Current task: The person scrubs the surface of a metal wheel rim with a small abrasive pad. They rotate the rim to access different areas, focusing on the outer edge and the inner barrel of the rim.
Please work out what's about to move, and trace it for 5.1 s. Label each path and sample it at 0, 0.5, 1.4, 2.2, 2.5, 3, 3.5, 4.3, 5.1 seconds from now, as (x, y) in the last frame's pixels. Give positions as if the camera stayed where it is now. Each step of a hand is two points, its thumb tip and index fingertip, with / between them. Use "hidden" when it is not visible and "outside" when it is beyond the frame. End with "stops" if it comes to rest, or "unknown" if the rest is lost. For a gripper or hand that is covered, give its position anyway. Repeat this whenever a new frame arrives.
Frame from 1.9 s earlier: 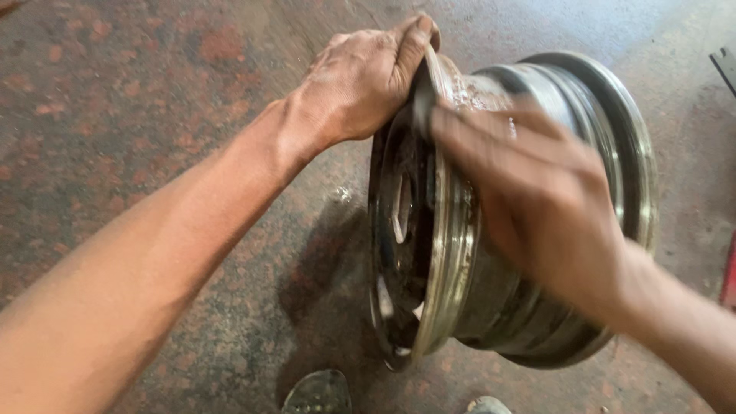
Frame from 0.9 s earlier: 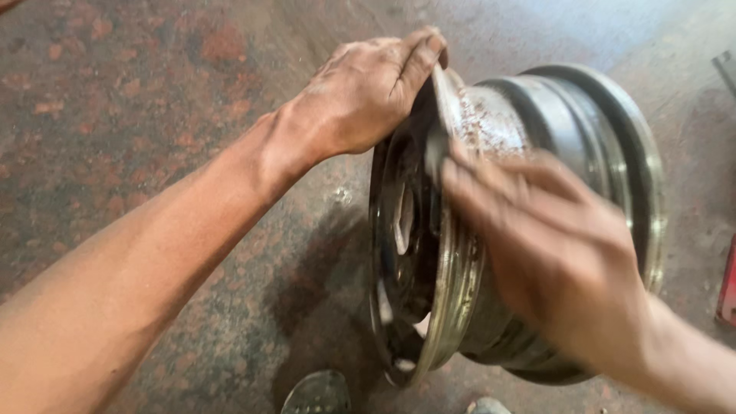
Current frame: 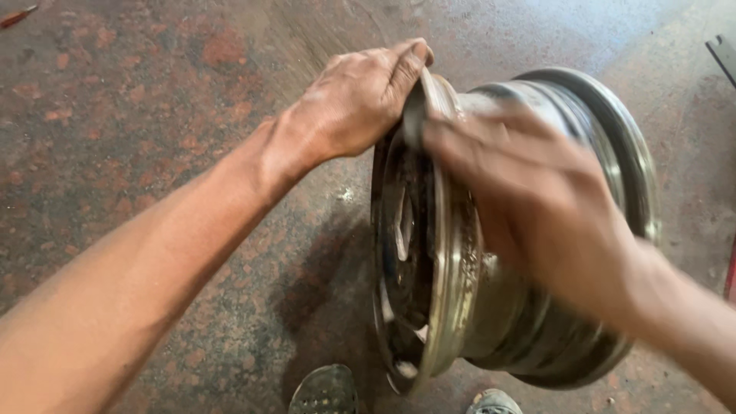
metal wheel rim: (512, 229) (511, 225) (518, 227) (506, 214) (503, 214) (499, 214) (499, 222) stops
small dark abrasive pad: (421, 121) (425, 121) (430, 128) (418, 51) (418, 176) (405, 77) (408, 157) (413, 111) (414, 138)
left hand: (430, 52)/(420, 34) (421, 51)/(419, 41) (444, 40)/(433, 20) (401, 19)/(415, 59) (404, 18)/(417, 47) (398, 30)/(408, 55) (425, 39)/(428, 42) (418, 35)/(409, 79) (418, 32)/(407, 77)
right hand: (486, 165)/(435, 145) (485, 165)/(440, 143) (479, 175)/(443, 146) (440, 79)/(422, 48) (441, 221)/(415, 197) (443, 118)/(405, 92) (443, 211)/(412, 163) (464, 159)/(421, 119) (468, 179)/(421, 139)

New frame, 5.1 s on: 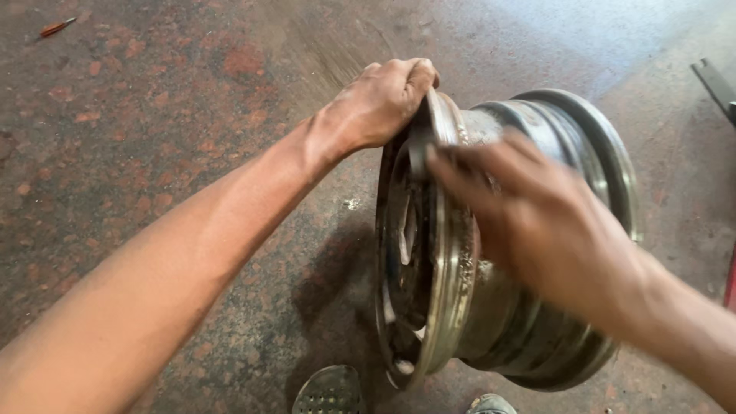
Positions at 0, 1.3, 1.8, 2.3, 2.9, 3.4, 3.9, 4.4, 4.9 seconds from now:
metal wheel rim: (506, 239) (499, 239) (505, 235) (501, 239) (502, 233) (514, 228) (507, 227) (506, 217) (504, 205)
small dark abrasive pad: (425, 155) (422, 108) (426, 149) (418, 85) (413, 99) (436, 151) (429, 94) (431, 164) (427, 119)
left hand: (428, 63)/(417, 102) (433, 55)/(425, 92) (409, 79)/(430, 59) (411, 81)/(418, 83) (404, 70)/(415, 73) (409, 63)/(420, 63) (423, 80)/(401, 81) (418, 60)/(421, 63) (415, 53)/(418, 61)
right hand: (476, 193)/(433, 156) (467, 157)/(428, 113) (468, 204)/(429, 162) (443, 129)/(418, 98) (464, 137)/(424, 107) (465, 206)/(435, 169) (458, 139)/(430, 110) (462, 209)/(435, 172) (478, 163)/(431, 125)

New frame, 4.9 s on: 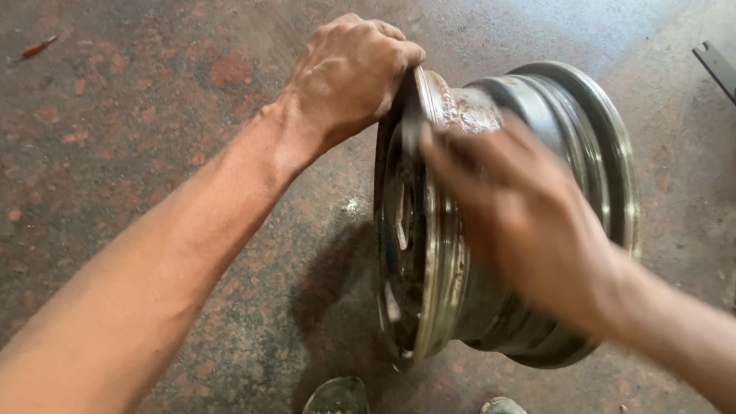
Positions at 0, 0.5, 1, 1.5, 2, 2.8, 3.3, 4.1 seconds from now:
metal wheel rim: (504, 215) (497, 202) (503, 197) (497, 211) (503, 214) (494, 190) (501, 190) (500, 196)
small dark abrasive pad: (419, 135) (416, 117) (436, 182) (435, 76) (448, 142) (421, 76) (422, 141) (425, 113)
left hand: (404, 60)/(408, 67) (387, 32)/(385, 61) (416, 41)/(422, 48) (407, 63)/(421, 52) (414, 74)/(429, 59) (400, 44)/(421, 25) (418, 42)/(431, 34) (421, 40)/(437, 26)
right hand: (475, 178)/(423, 142) (460, 161)/(422, 123) (471, 228)/(438, 198) (453, 123)/(432, 88) (475, 203)/(445, 160) (456, 128)/(425, 101) (471, 179)/(430, 153) (479, 164)/(435, 130)

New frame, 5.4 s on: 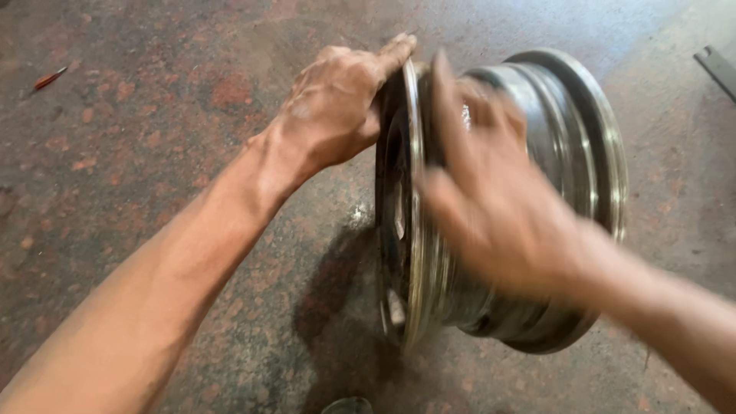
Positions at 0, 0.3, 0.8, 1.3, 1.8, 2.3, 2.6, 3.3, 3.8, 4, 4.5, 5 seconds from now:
metal wheel rim: (498, 201) (502, 208) (501, 209) (497, 203) (496, 195) (494, 192) (491, 195) (503, 212) (496, 226) (505, 223) (506, 222) (494, 212)
left hand: (382, 82)/(407, 31) (379, 104)/(417, 32) (377, 110)/(410, 47) (388, 113)/(397, 48) (381, 86)/(410, 33) (389, 75)/(404, 27) (382, 85)/(405, 34) (385, 119)/(418, 65) (370, 132)/(411, 85) (393, 129)/(415, 84) (390, 104)/(414, 67) (371, 106)/(377, 93)
right hand: (423, 171)/(460, 56) (411, 122)/(455, 39) (386, 285)/(423, 117) (390, 201)/(427, 60) (391, 339)/(409, 164) (408, 313)/(429, 147) (391, 284)/(417, 120) (411, 324)/(415, 144) (395, 237)/(412, 87) (432, 316)/(399, 191) (417, 286)/(426, 124) (420, 347)/(404, 169)

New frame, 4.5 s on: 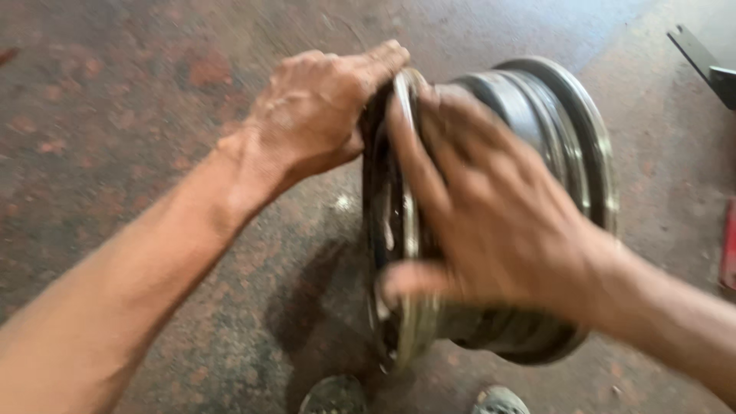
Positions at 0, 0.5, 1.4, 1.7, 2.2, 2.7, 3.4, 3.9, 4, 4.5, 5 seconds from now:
metal wheel rim: (488, 214) (477, 202) (486, 189) (482, 171) (474, 186) (478, 187) (481, 193) (477, 189) (477, 184) (470, 188) (473, 190)
small dark abrasive pad: hidden hidden (439, 157) (432, 135) (423, 75) (425, 118) (437, 116) (446, 114) (457, 151) (455, 62) (448, 107)
left hand: (371, 89)/(395, 49) (350, 90)/(358, 75) (385, 50)/(388, 17) (398, 38)/(391, 4) (393, 46)/(391, 12) (399, 53)/(391, 14) (378, 76)/(398, 23) (395, 68)/(384, 26) (397, 64)/(385, 17) (397, 56)/(379, 13) (398, 62)/(385, 7)
right hand: (396, 287)/(408, 114) (399, 348)/(384, 164) (396, 389)/(369, 204) (384, 353)/(382, 176) (360, 225)/(407, 73) (380, 323)/(385, 141) (382, 229)/(404, 46) (411, 294)/(434, 121) (412, 358)/(431, 176) (416, 145)/(466, 44) (418, 252)/(451, 117)

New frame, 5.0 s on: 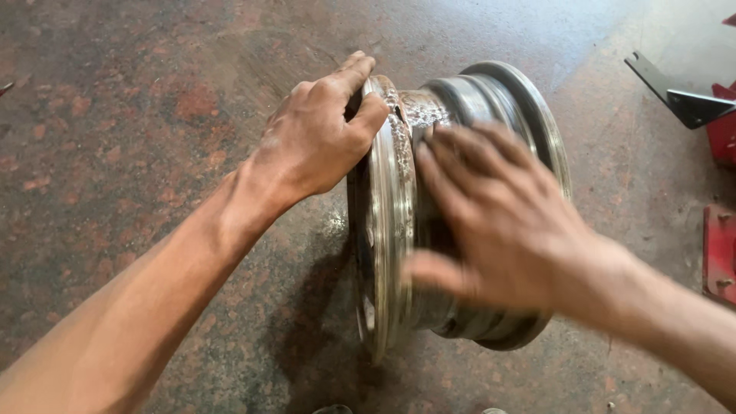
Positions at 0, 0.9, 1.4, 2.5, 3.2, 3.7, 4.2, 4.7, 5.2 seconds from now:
metal wheel rim: (457, 210) (453, 207) (452, 209) (454, 213) (455, 214) (438, 223) (496, 194) (443, 222) (441, 206)
small dark abrasive pad: (423, 137) (421, 129) (414, 96) (447, 124) (436, 104) (416, 99) (488, 102) (433, 105) (435, 83)
left hand: (377, 100)/(364, 53) (371, 88)/(350, 53) (378, 82)/(355, 48) (458, 180)/(429, 141) (467, 184)/(445, 132) (445, 157)/(441, 157) (471, 212)/(461, 196) (464, 180)/(431, 122) (421, 153)/(409, 161)
right hand: (405, 271)/(429, 145) (396, 267)/(430, 150) (390, 152)/(415, 91) (493, 93)/(475, 76) (478, 100)/(461, 87) (456, 106)/(442, 100) (527, 51)/(502, 70) (467, 86)/(453, 93) (467, 60)/(460, 106)

